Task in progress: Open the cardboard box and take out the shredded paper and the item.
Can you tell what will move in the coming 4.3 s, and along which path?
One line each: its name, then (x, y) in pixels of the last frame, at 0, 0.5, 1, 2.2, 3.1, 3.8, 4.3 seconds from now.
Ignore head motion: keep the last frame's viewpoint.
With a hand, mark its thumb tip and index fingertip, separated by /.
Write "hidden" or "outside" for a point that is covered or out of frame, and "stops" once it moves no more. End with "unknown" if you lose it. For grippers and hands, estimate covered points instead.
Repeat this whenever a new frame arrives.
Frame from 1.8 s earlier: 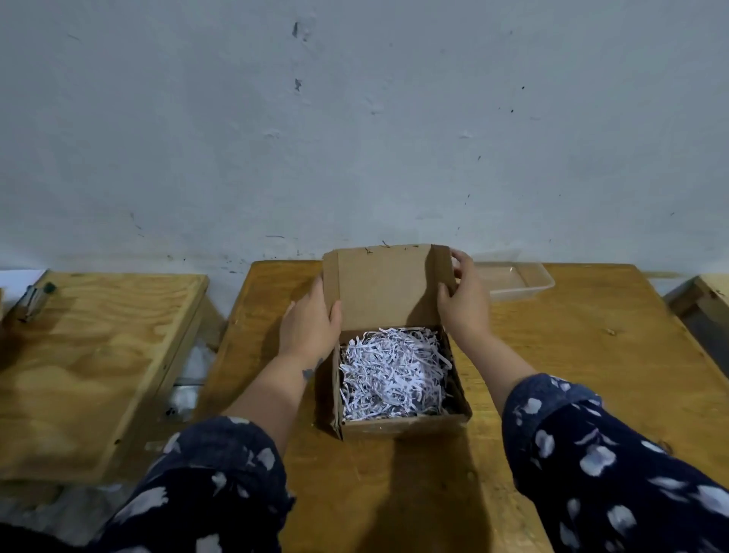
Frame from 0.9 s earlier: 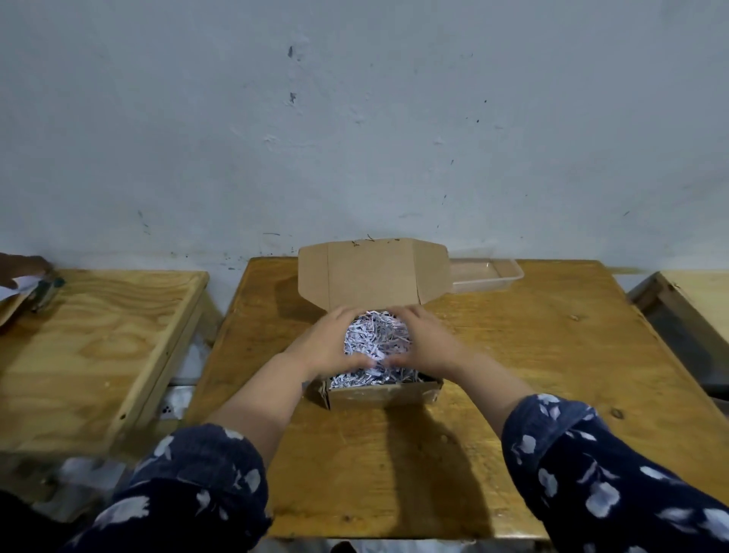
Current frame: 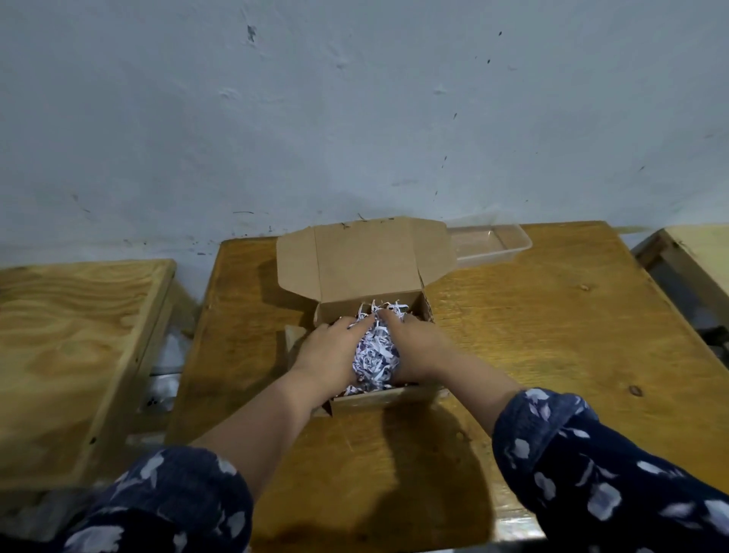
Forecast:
bunch of white shredded paper: (376, 351) (368, 328) (485, 274) (540, 359) (569, 397) (559, 401) (559, 401)
mint green bottle in cardboard holder: hidden hidden hidden hidden (549, 334) (520, 330) (559, 285)
left hand: (353, 375)/(372, 309) (363, 349)/(373, 292) (479, 301)/(498, 237) (565, 359)/(546, 318) (546, 373)/(543, 351) (526, 357)/(528, 338) (559, 323)/(535, 269)
right hand: (390, 373)/(377, 304) (381, 344)/(367, 286) (497, 296)/(491, 241) (600, 382)/(575, 325) (573, 356)/(557, 355) (525, 331)/(504, 317) (548, 275)/(537, 263)

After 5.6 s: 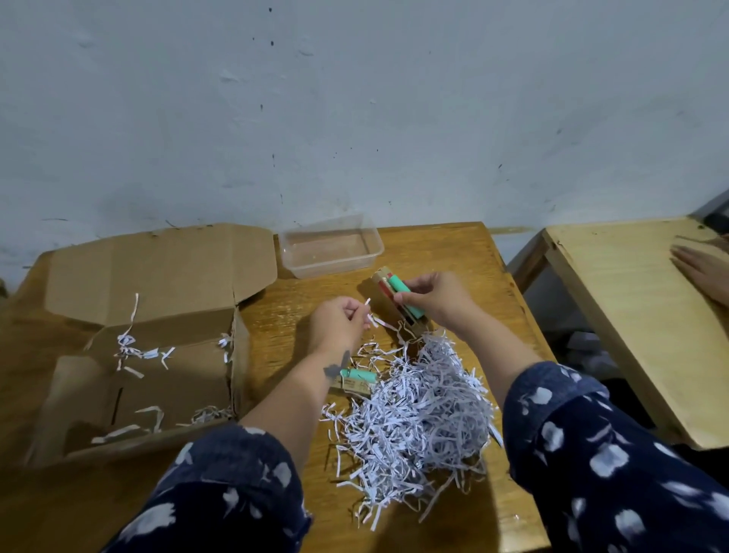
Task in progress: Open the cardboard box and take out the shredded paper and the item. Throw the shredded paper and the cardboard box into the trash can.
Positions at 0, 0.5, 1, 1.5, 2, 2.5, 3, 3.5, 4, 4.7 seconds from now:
bunch of white shredded paper: (412, 422) (412, 422) (412, 422) (412, 422) (412, 422) (412, 422) (412, 422) (412, 422) (383, 400) (386, 373)
mint green bottle in cardboard holder: (402, 295) (432, 283) (438, 295) stops
mint green bottle in cardboard holder: (358, 379) (358, 379) (331, 381) (341, 380) (360, 307) (408, 290) (472, 292) (466, 296) stops
left hand: (365, 305)/(370, 312) (332, 327)/(347, 316) (343, 386)/(310, 341) (338, 388)/(310, 343) (384, 345)/(355, 310) (343, 364)/(345, 339) (400, 392)/(377, 340) (362, 331)/(355, 302) (397, 405)/(374, 323) (392, 435)/(366, 314)
right hand: (394, 297)/(400, 285) (422, 286)/(437, 272) (346, 378)/(346, 368) (343, 394)/(341, 357) (352, 316)/(359, 284) (401, 295)/(418, 262) (466, 292)/(480, 275) (466, 340)/(466, 323) (394, 390)/(409, 327) (399, 381)/(394, 329)

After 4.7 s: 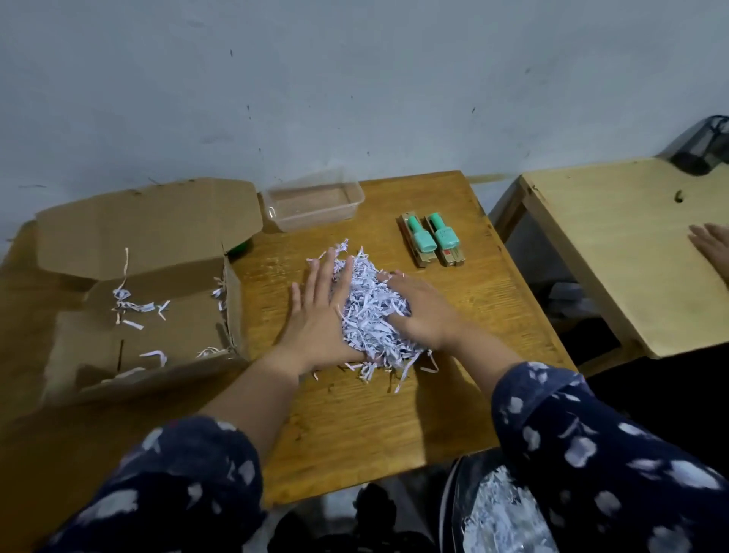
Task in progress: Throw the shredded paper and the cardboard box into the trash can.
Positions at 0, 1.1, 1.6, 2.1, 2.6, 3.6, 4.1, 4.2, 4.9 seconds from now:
bunch of white shredded paper: (374, 314) (465, 308) (682, 534) (517, 548) (499, 539) stops
few leftover white paper scraps: hidden hidden (361, 330) (361, 330) (361, 330) (361, 330) (361, 330) (361, 330) (371, 358)
left hand: (381, 360)/(349, 253) (459, 363)/(466, 293) outside outside/(533, 523) outside/(547, 524) (385, 390)/(388, 358) (318, 350)/(316, 314) (315, 348)/(315, 314) (307, 349)/(312, 314)
right hand: (385, 312)/(378, 267) (486, 349)/(484, 299) outside outside/(549, 551) (574, 551)/(571, 547) (434, 372)/(426, 351) (335, 270)/(335, 252) (333, 260)/(335, 242) (376, 356)/(367, 356)

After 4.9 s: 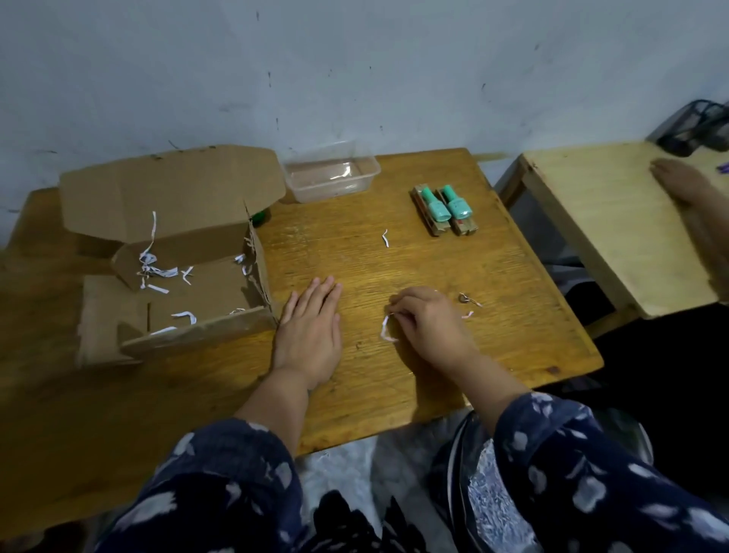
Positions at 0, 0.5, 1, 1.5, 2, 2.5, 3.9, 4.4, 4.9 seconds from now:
few leftover white paper scraps: (393, 319) (418, 309) (443, 310) (438, 319) (503, 347) (650, 453) hidden hidden hidden
left hand: (335, 309)/(337, 277) (363, 303)/(358, 269) (371, 306)/(357, 271) (418, 314)/(403, 278) (430, 316)/(414, 278) (557, 350)/(556, 317) (423, 268)/(435, 261) (107, 246)/(108, 221) (106, 249)/(83, 240)
right hand: (401, 316)/(391, 317) (383, 245)/(380, 230) (454, 309)/(442, 304) (450, 323)/(440, 294) (512, 340)/(499, 339) (669, 462)/(653, 449) (487, 286)/(472, 281) (274, 223)/(269, 215) (232, 206)/(254, 204)

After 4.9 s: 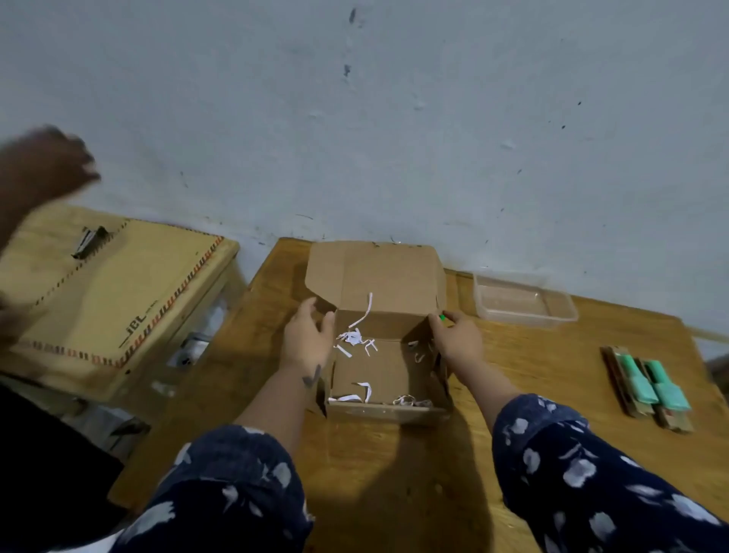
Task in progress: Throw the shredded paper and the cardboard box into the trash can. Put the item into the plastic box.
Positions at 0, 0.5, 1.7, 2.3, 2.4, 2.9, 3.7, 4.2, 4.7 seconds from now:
brown cardboard box: (382, 336) (376, 368) outside outside outside outside outside outside hidden
mint green bottle in cardboard holder: (667, 393) (667, 393) (667, 393) (667, 393) (667, 393) (667, 393) (667, 393) (667, 393) (660, 379)
left hand: (330, 313)/(314, 296) (323, 341)/(325, 323) outside outside outside outside outside (518, 359)/(508, 328) (517, 310)/(474, 281)
right hand: (433, 310)/(444, 309) (439, 360)/(440, 353) outside outside outside outside outside (651, 444)/(687, 430) (622, 377)/(674, 392)

